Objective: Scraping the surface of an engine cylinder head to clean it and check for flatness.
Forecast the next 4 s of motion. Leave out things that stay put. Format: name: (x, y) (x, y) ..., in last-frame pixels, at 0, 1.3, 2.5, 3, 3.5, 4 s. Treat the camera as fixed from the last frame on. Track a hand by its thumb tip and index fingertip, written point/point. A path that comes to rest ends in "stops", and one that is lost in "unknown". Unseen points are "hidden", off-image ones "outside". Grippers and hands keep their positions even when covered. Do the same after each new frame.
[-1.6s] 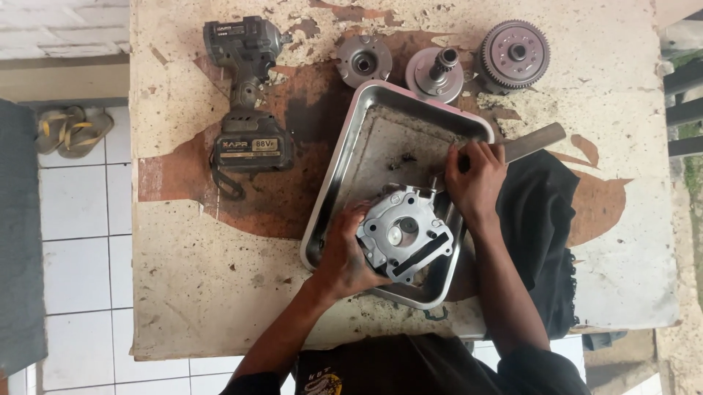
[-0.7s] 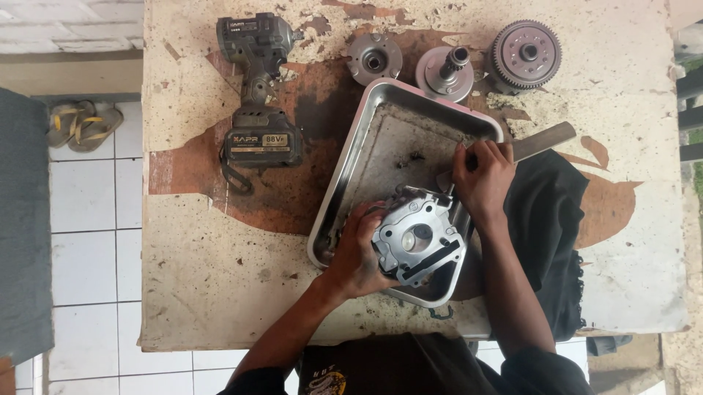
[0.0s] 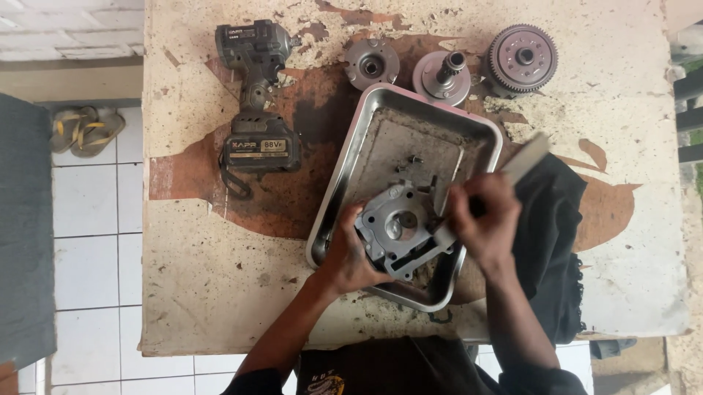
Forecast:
aluminum engine cylinder head: (402, 229) (389, 216) (398, 209) (398, 206) stops
long flat metal scraper bar: (492, 190) (459, 180) (477, 170) (486, 173) (480, 179) (481, 175)
left hand: (405, 267)/(370, 202) (396, 258)/(355, 187) (396, 257)/(351, 184) stops
right hand: (453, 185)/(461, 197) (404, 200)/(417, 211) (436, 168)/(447, 176) (439, 168)/(450, 180) (437, 172)/(447, 185) (441, 165)/(452, 177)

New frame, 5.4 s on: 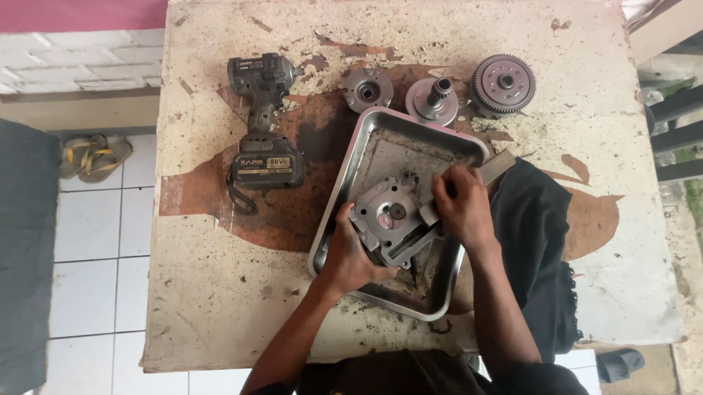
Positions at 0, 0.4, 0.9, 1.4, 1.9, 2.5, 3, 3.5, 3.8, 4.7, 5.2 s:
long flat metal scraper bar: (467, 187) (454, 187) (444, 196) (447, 196) (444, 195) (454, 198) (464, 199) (461, 200) stops
right hand: (431, 183)/(440, 192) (411, 195)/(425, 202) (394, 204)/(406, 216) (398, 204)/(403, 212) (382, 213)/(393, 185) (389, 231)/(412, 201) (395, 249)/(403, 205) (390, 246)/(397, 224) (391, 243)/(396, 219) (397, 239)/(406, 187) (404, 241)/(421, 207)

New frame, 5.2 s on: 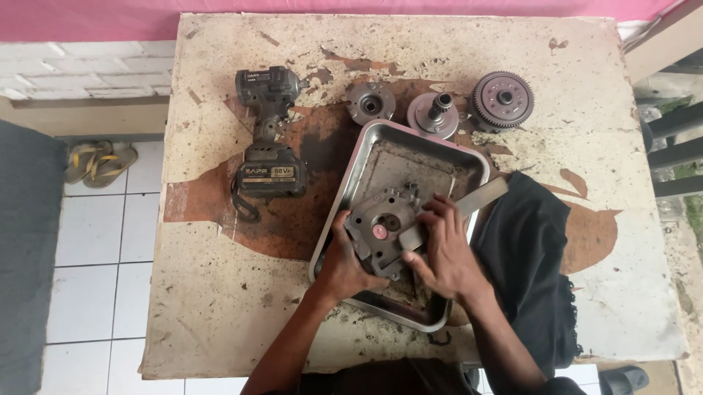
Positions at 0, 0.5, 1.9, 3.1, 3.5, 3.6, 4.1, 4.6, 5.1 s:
long flat metal scraper bar: (454, 212) (459, 215) (451, 214) (472, 212) (476, 213) (476, 212) (473, 212) (478, 213) (482, 217)
left hand: (389, 275)/(349, 208) (391, 275)/(351, 209) (397, 272)/(355, 201) (379, 357)/(371, 338) (386, 385)/(389, 382) (385, 374)/(388, 371) (369, 294)/(375, 291) (352, 251)/(359, 245) (402, 284)/(346, 199)
right hand: (403, 254)/(420, 220) (396, 261)/(409, 218) (392, 277)/(412, 234) (424, 250)/(446, 218) (426, 251)/(447, 216) (426, 251)/(447, 216) (426, 246)/(445, 214) (419, 251)/(446, 215) (412, 255)/(441, 222)

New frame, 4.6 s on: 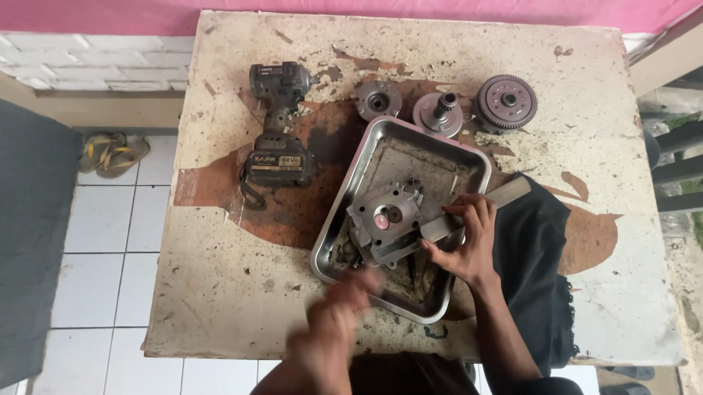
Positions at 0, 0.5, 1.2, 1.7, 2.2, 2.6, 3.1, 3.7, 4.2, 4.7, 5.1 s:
long flat metal scraper bar: (476, 208) (480, 213) (457, 228) (460, 220) (473, 217) (457, 228) (469, 219) (480, 216) (472, 221) (476, 210) (441, 226)
left hand: (353, 250)/(361, 246) (401, 276)/(349, 193) (397, 273)/(357, 201) (398, 272)/(355, 202) (397, 270)/(359, 204) (399, 262)/(359, 202) (393, 266)/(355, 200) (393, 266)/(355, 202) (394, 268)/(356, 200) (394, 267)/(355, 200) (395, 258)/(358, 201)
right hand: (418, 244)/(445, 210) (411, 248)/(440, 218) (394, 263)/(421, 232) (393, 256)/(420, 227) (401, 245)/(434, 222) (402, 235)/(412, 236) (413, 230)/(420, 225) (422, 223)/(455, 209) (440, 207)/(452, 220) (413, 216)/(425, 217) (382, 244)/(390, 249)

